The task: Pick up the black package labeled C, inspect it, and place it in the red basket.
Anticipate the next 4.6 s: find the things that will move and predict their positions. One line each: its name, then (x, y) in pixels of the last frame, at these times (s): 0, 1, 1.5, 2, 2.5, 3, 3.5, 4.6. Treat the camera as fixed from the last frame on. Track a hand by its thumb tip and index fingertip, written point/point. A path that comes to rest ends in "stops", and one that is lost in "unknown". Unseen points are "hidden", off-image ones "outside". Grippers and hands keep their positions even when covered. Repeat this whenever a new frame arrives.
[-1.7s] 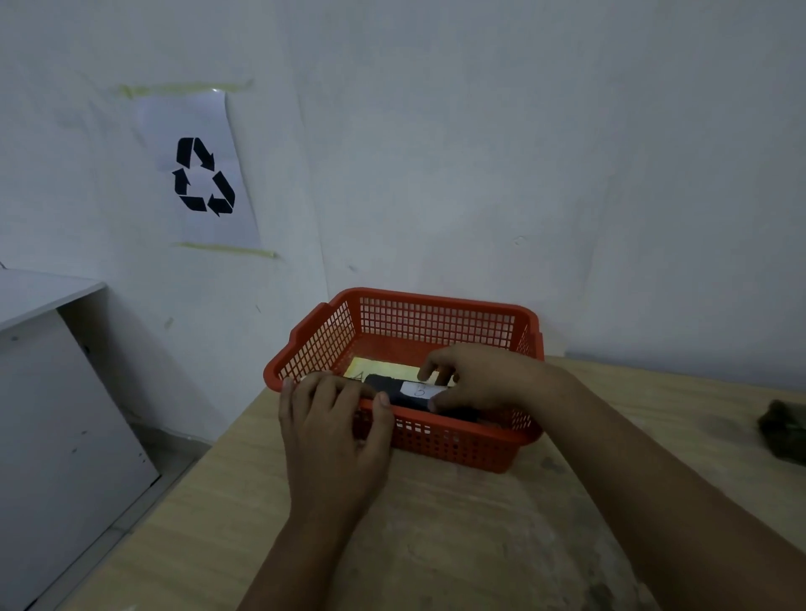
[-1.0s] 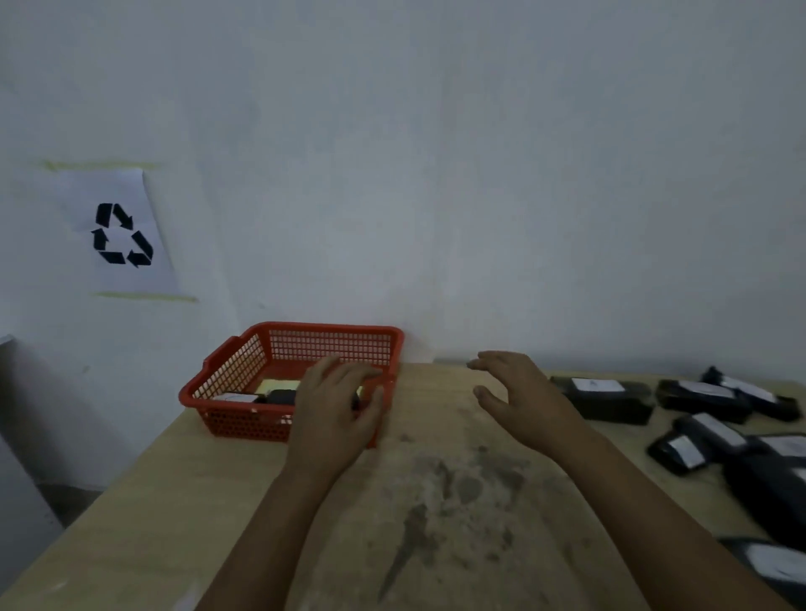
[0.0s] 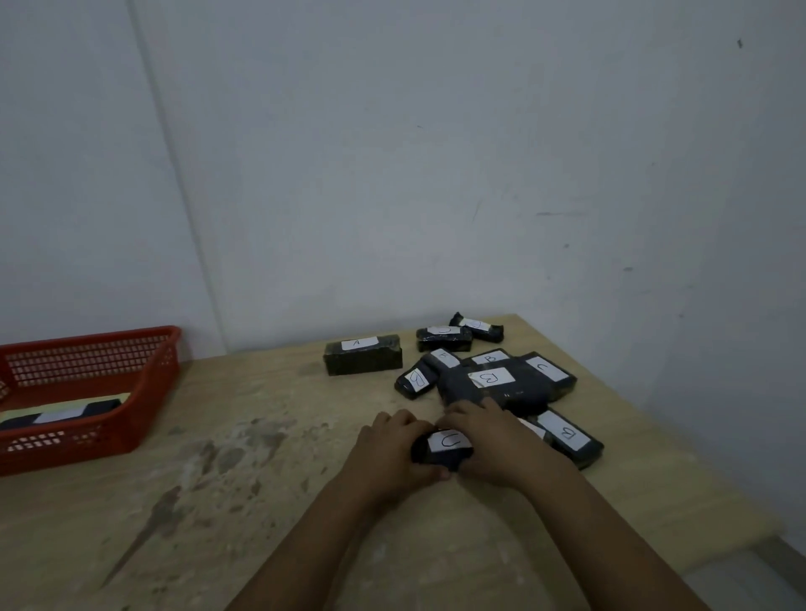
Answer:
black package labeled C: (446, 446) (272, 379) (291, 363) (290, 370) (289, 379) (289, 389) (289, 401) (285, 363)
left hand: (450, 471)/(436, 424) (260, 381)/(265, 365) (278, 384)/(286, 382) (281, 389)/(284, 382) (277, 387)/(281, 380) (279, 384)/(285, 379) (280, 385)/(286, 381) (275, 374)/(270, 352)
right hand: (455, 462)/(435, 416) (290, 401)/(289, 363) (301, 394)/(302, 378) (307, 393)/(304, 388) (306, 388)/(302, 383) (311, 383)/(306, 381) (310, 384)/(308, 383) (309, 374)/(307, 363)

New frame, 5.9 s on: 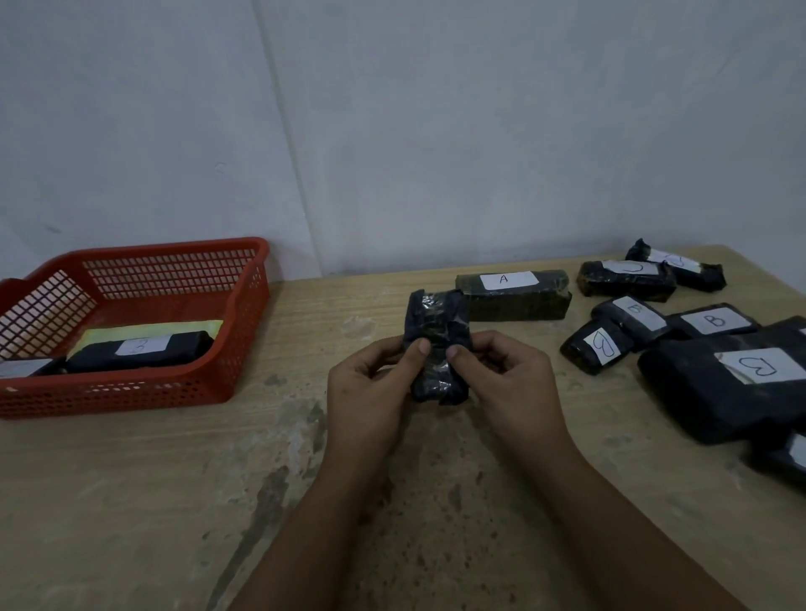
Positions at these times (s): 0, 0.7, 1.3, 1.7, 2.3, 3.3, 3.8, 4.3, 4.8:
black package labeled C: (437, 346) (431, 373) (430, 372) (434, 335) (430, 307) (458, 333) (441, 352) stops
left hand: (421, 348)/(421, 340) (409, 345)/(411, 338) (408, 335)/(418, 331) (407, 338)/(414, 326) (429, 346)/(424, 343) (452, 362)/(444, 348) (426, 351)/(429, 332) (437, 348)/(410, 311) (433, 354)/(429, 328)
right hand: (456, 349)/(451, 347) (448, 353)/(443, 351) (460, 336)/(450, 327) (456, 338)/(454, 301) (451, 348)/(468, 307) (459, 346)/(457, 338) (450, 347)/(448, 341) (451, 349)/(445, 338) (458, 346)/(454, 336)

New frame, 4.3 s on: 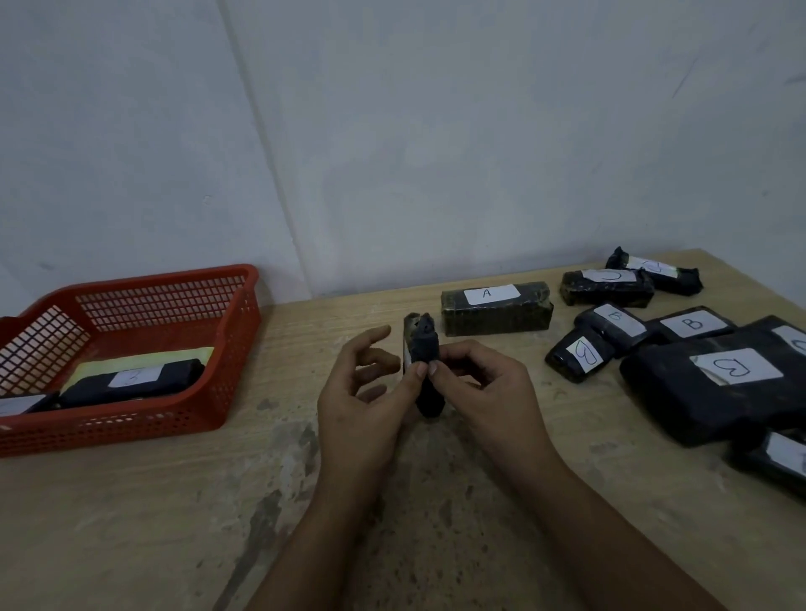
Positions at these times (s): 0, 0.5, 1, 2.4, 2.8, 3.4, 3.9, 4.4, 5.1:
black package labeled C: (423, 363) (429, 364) (424, 342) (425, 329) (438, 343) (428, 354) (435, 350) (415, 356) (389, 355)
left hand: (420, 365)/(393, 331) (417, 371)/(413, 346) (412, 365)/(409, 343) (418, 373)/(413, 353) (421, 377)/(416, 353) (417, 368)/(414, 340) (425, 368)/(417, 335) (426, 372)/(402, 345) (352, 357)/(369, 341)
right hand: (434, 366)/(428, 355) (441, 363)/(436, 353) (433, 368)/(430, 351) (441, 363)/(436, 359) (443, 357)/(439, 354) (438, 358)/(437, 354) (447, 353)/(435, 355) (462, 340)/(452, 330) (410, 368)/(429, 312)

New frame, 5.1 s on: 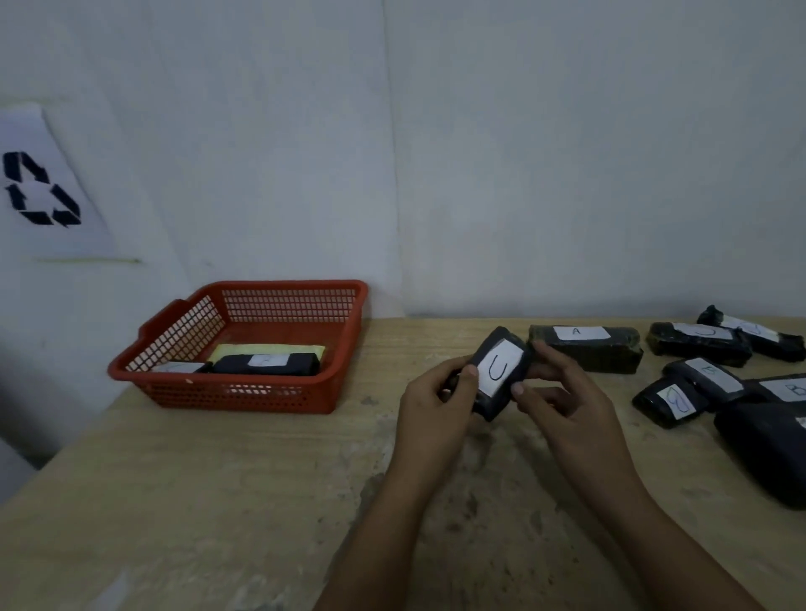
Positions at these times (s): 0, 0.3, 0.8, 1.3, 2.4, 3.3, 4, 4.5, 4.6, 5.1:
long black package labeled B: (267, 364) (267, 364) (267, 364) (267, 364) (290, 363) (292, 365) (294, 365) (251, 363) stops
black package labeled C: (496, 370) (422, 340) (301, 318) (298, 319) (318, 360) (320, 364) stops
small black package labeled B: (671, 402) (671, 402) (671, 402) (671, 402) (671, 402) (671, 402) (671, 402) (671, 402) (671, 402) (649, 398)
left hand: (464, 367)/(478, 357) (391, 335)/(405, 315) (282, 327)/(286, 307) (270, 319)/(280, 335) (275, 352)/(272, 381) (272, 356)/(266, 386) (275, 358)/(279, 368) (307, 350)/(310, 354) (347, 352)/(346, 354) (581, 394)/(565, 396)
right hand: (517, 384)/(536, 338) (449, 353)/(462, 310) (304, 356)/(320, 291) (287, 357)/(302, 283) (314, 368)/(318, 343) (327, 363)/(323, 345) (306, 347)/(310, 323) (424, 352)/(432, 319) (464, 357)/(469, 330) (674, 402)/(668, 366)

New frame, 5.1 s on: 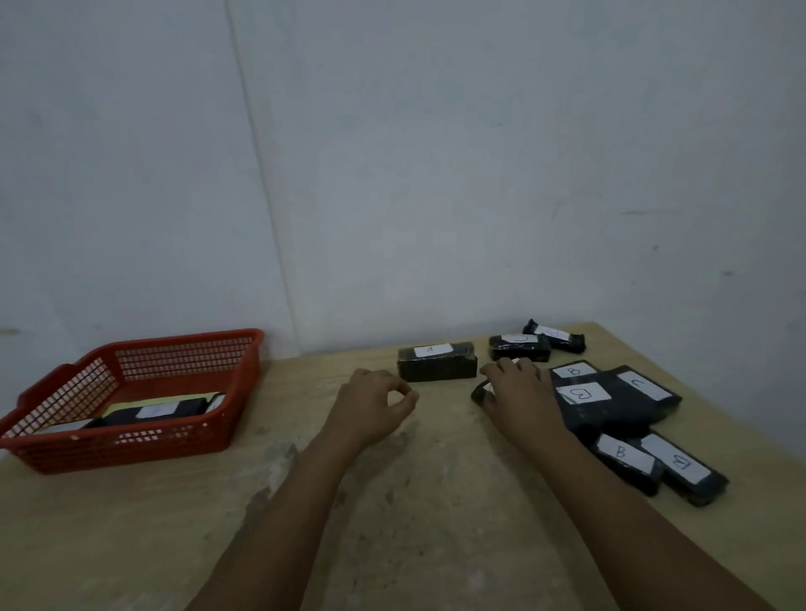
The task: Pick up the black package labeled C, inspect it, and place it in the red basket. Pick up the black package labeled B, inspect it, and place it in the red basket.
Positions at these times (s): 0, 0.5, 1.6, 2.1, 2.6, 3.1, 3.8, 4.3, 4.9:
small black package labeled B: (487, 393) (424, 397) (412, 395) (417, 395) (423, 396) (423, 395) (413, 405) (414, 413) (418, 421)
left hand: (416, 392)/(411, 397) (418, 379)/(420, 387) (395, 394)/(395, 391) (401, 398)/(399, 395) (401, 399)/(400, 395) (401, 393)/(396, 389) (393, 390)/(389, 383) (394, 388)/(390, 382) (398, 395)/(397, 387)
right hand: (484, 389)/(482, 364) (437, 419)/(416, 386) (412, 398)/(410, 402) (415, 397)/(417, 399) (421, 395)/(419, 399) (420, 393)/(417, 395) (413, 402)/(412, 398) (419, 397)/(416, 399) (427, 396)/(426, 393)

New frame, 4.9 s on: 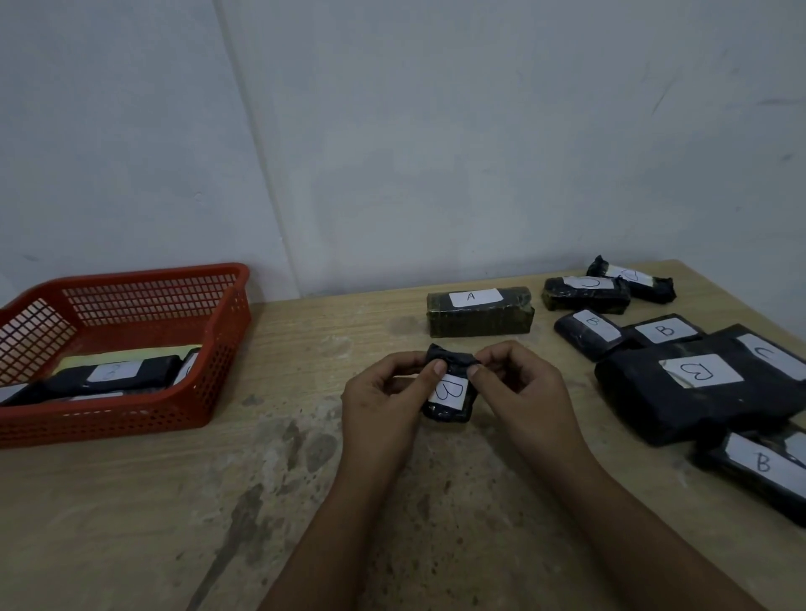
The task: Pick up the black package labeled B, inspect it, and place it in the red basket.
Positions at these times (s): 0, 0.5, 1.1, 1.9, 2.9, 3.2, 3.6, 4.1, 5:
small black package labeled B: (450, 384) (451, 385) (448, 372) (454, 344) (464, 349) (455, 365) (460, 377) (466, 394) (455, 355)
left hand: (434, 368)/(432, 356) (439, 367)/(433, 354) (435, 361)/(429, 347) (438, 360)/(434, 364) (451, 370)/(434, 351) (441, 370)/(441, 365) (444, 369)/(445, 365) (441, 364)/(447, 365) (440, 363)/(444, 357)
right hand: (475, 370)/(475, 367) (477, 365)/(474, 364) (466, 370)/(460, 352) (470, 368)/(474, 360) (487, 361)/(478, 361) (478, 365)/(470, 359) (477, 368)/(468, 370) (478, 368)/(471, 366) (469, 369)/(467, 361)

